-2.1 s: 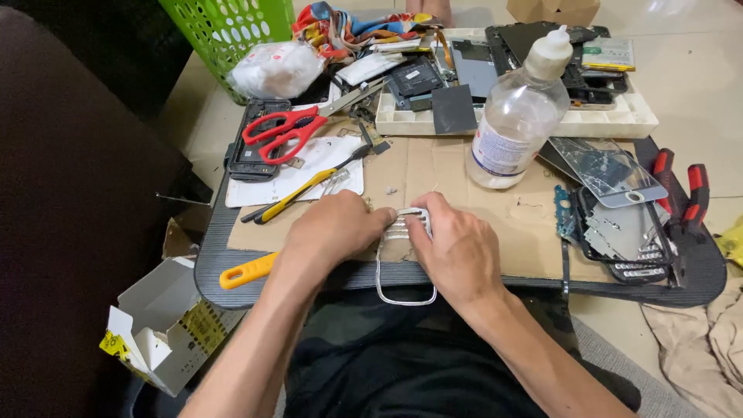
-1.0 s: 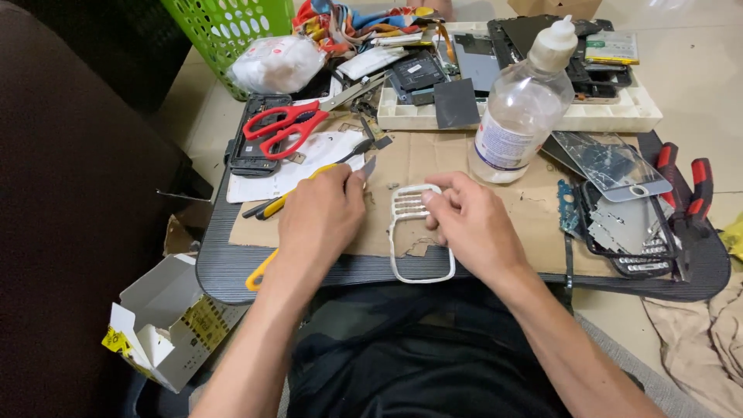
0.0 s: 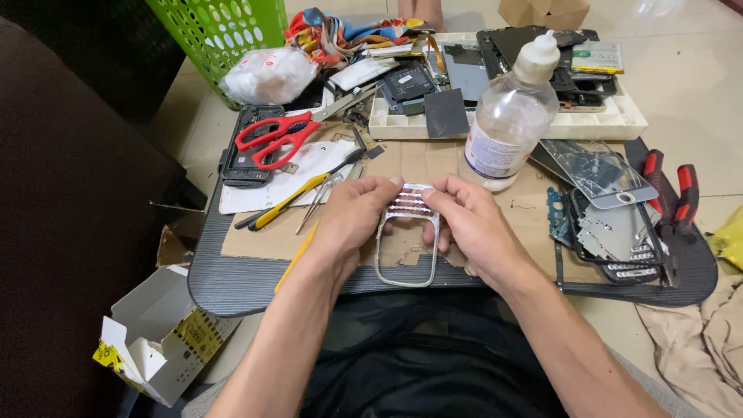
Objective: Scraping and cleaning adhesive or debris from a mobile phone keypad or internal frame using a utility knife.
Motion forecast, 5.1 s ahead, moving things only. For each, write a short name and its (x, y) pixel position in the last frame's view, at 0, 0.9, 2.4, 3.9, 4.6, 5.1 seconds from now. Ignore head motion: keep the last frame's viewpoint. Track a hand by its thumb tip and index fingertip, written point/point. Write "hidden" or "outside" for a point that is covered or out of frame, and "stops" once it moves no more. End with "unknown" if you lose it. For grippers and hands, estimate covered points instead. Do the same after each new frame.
white phone keypad frame: (407, 233) (415, 233) (428, 223) (427, 213) stops
left hand: (398, 183)/(405, 193) (400, 187)/(404, 194) (367, 197)/(371, 193) (357, 207)/(355, 203) (383, 211)/(384, 207) (379, 208)/(387, 204)
right hand: (422, 191)/(413, 197) (428, 192)/(422, 201) (435, 198)/(419, 188) (389, 226)/(416, 185) (394, 227)/(413, 185) (397, 228)/(413, 187)

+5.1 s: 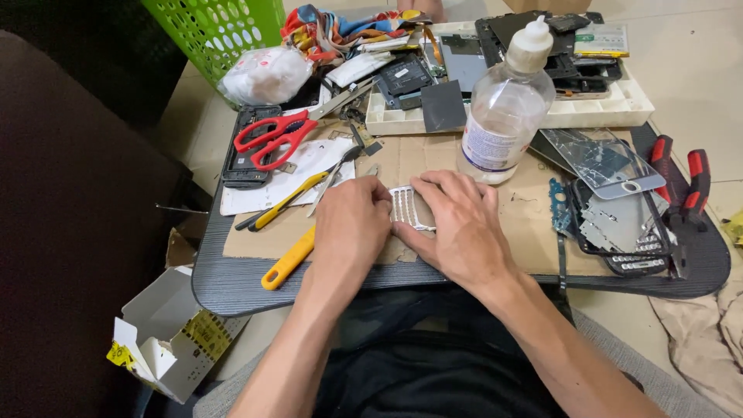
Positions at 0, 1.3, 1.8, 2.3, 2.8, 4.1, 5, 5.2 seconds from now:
white phone keypad frame: (427, 211) (425, 211) (426, 210) (425, 209) (426, 210) (428, 196) (416, 203) (416, 207)
white paper sheet: (288, 176) (288, 176) (288, 176) (288, 176) (288, 176) (310, 181) (326, 183) (325, 184)
yellow and black brush: (305, 187) (305, 187) (305, 187) (305, 187) (305, 187) (310, 191) (312, 198) (306, 214)
black phone housing: (251, 147) (251, 147) (251, 147) (251, 147) (251, 147) (261, 155) (271, 163) (271, 165)
thin black stick tool: (252, 221) (252, 221) (252, 221) (252, 221) (252, 221) (265, 232) (268, 234) (267, 238)
right hand: (397, 225)/(412, 183) (393, 225)/(410, 186) (396, 224)/(410, 184) (397, 224)/(414, 183) (396, 224)/(413, 185) (398, 207)/(432, 171) (390, 214)/(408, 175) (392, 219)/(404, 179)

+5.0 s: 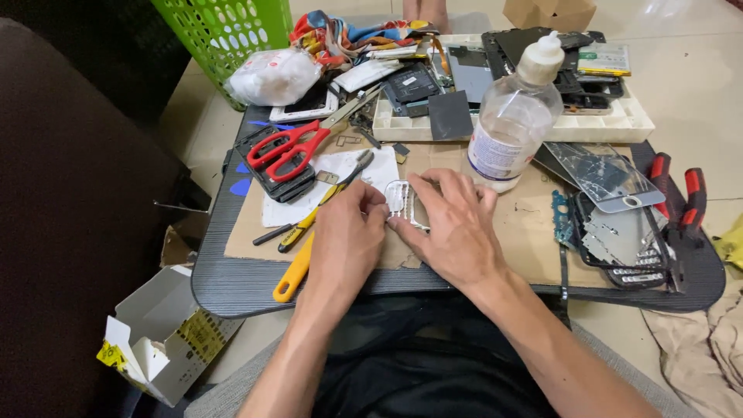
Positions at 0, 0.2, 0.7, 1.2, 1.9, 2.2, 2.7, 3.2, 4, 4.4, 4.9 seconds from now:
white phone keypad frame: (418, 209) (417, 213) (420, 214) (420, 215) (420, 214) (419, 213) (418, 215) (421, 220) (429, 227) (429, 237) (426, 235)
left hand: (380, 209)/(383, 208) (379, 211)/(382, 205) (375, 205)/(382, 203) (376, 196)/(383, 194) (373, 202)/(381, 202) (372, 205)/(381, 203) (374, 192)/(380, 192) (373, 208)/(375, 200) (390, 204)/(396, 192) (399, 203)/(400, 199) (407, 201)/(406, 200)
right hand: (392, 218)/(410, 181) (394, 224)/(406, 185) (396, 226)/(402, 187) (392, 226)/(402, 187) (392, 228)/(402, 188) (389, 227)/(401, 190) (384, 227)/(401, 191) (415, 200)/(424, 186) (430, 201)/(430, 206) (431, 202)/(427, 230) (429, 202)/(425, 230)

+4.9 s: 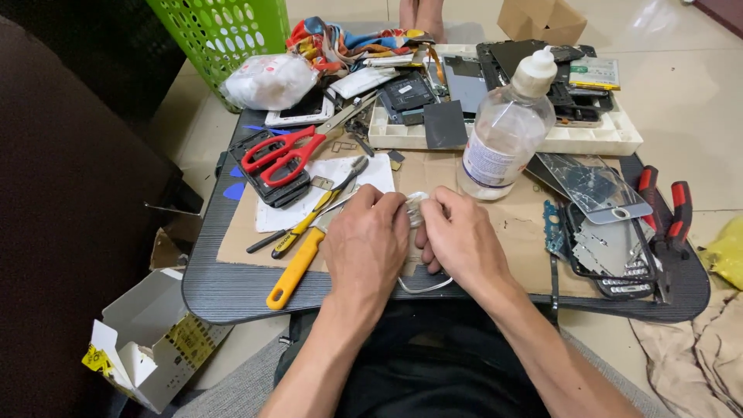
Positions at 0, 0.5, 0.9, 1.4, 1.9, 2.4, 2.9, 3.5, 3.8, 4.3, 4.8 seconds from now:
left hand: (402, 207)/(401, 205) (391, 208)/(394, 212) (385, 211)/(390, 216) (399, 205)/(403, 209) (392, 205)/(395, 208) (386, 204)/(389, 201) (385, 211)/(389, 207) (383, 213)/(380, 216) (383, 217)/(392, 214) (383, 220)/(377, 215) (388, 213)/(389, 210)
right hand: (424, 208)/(420, 236) (425, 211)/(425, 235) (420, 213)/(425, 238) (415, 211)/(424, 233) (425, 207)/(427, 233) (419, 208)/(418, 236) (420, 209)/(411, 228) (421, 208)/(414, 230) (421, 209)/(413, 231) (417, 213)/(409, 235) (415, 218)/(403, 235)

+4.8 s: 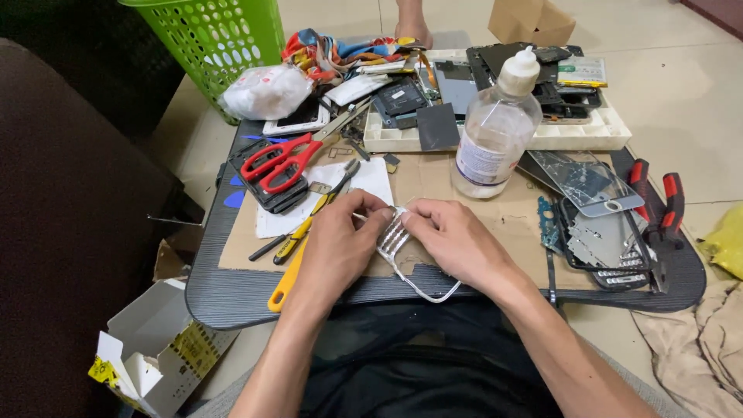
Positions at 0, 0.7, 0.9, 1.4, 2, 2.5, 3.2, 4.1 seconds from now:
white phone keypad frame: (414, 252) (416, 253) (414, 255) (417, 254) (417, 253) (417, 251) (416, 255) (410, 204)
left hand: (385, 217)/(386, 214) (388, 218)/(386, 215) (385, 227)/(382, 220) (386, 225)/(384, 218) (386, 224)/(385, 217) (383, 224)/(382, 218) (386, 224)/(387, 216) (358, 197)/(360, 190)
right hand: (412, 221)/(401, 238) (413, 220)/(400, 237) (412, 222)/(405, 244) (416, 222)/(408, 243) (413, 222)/(403, 242) (413, 217)/(405, 236) (408, 220)/(400, 241) (417, 208)/(406, 186)

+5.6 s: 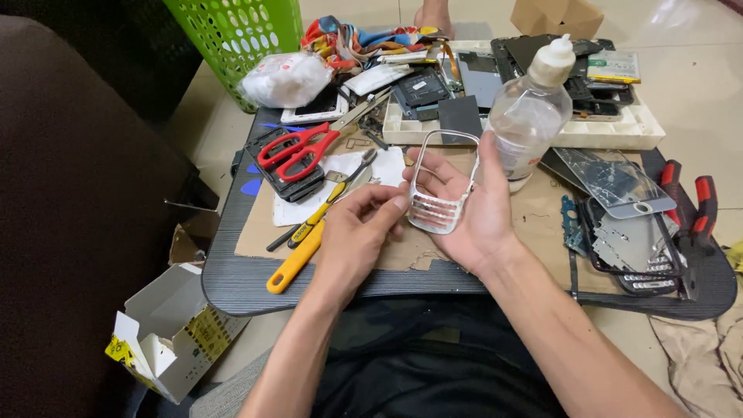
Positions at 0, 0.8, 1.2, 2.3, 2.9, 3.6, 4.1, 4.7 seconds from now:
white phone keypad frame: (442, 183) (432, 190) (433, 196) (428, 202) (429, 201) (431, 198) (430, 205) (431, 204)
left hand: (403, 203)/(407, 198) (446, 219)/(444, 214) (450, 215)/(443, 220) (448, 227)/(442, 234) (444, 232)/(439, 236) (451, 224)/(443, 228) (449, 227)/(442, 230) (444, 222)/(446, 221)
right hand: (497, 134)/(413, 153) (480, 143)/(403, 162) (472, 148)/(404, 169) (470, 143)/(405, 161) stops

